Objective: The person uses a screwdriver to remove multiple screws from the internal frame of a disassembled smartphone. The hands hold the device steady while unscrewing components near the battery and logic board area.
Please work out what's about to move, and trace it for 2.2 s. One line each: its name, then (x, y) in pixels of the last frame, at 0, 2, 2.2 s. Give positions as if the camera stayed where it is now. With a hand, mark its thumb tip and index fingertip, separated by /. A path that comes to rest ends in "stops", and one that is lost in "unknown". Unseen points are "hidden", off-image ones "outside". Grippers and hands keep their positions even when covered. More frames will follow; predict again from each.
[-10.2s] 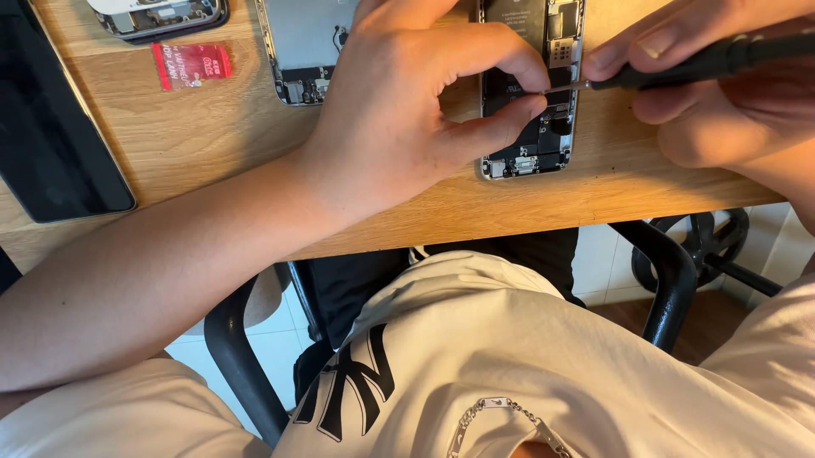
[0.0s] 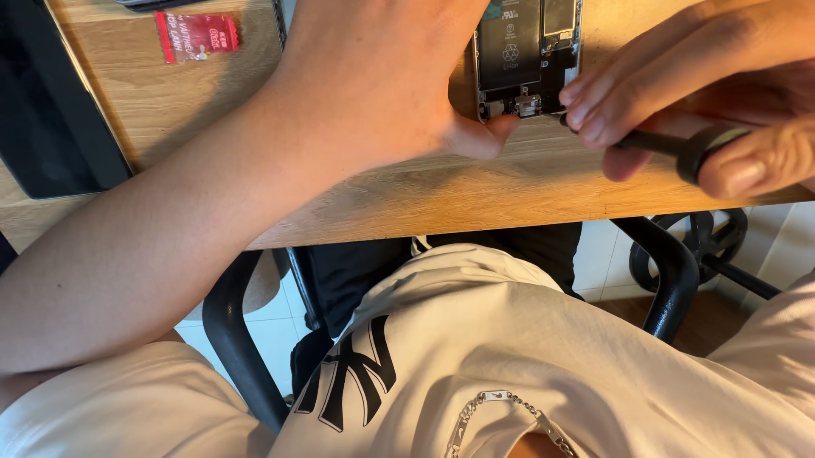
black precision screwdriver: (662, 144) (670, 11) (671, 12)
right hand: (719, 179)/(607, 121) (649, 8)/(642, 9) (653, 8)/(643, 10)

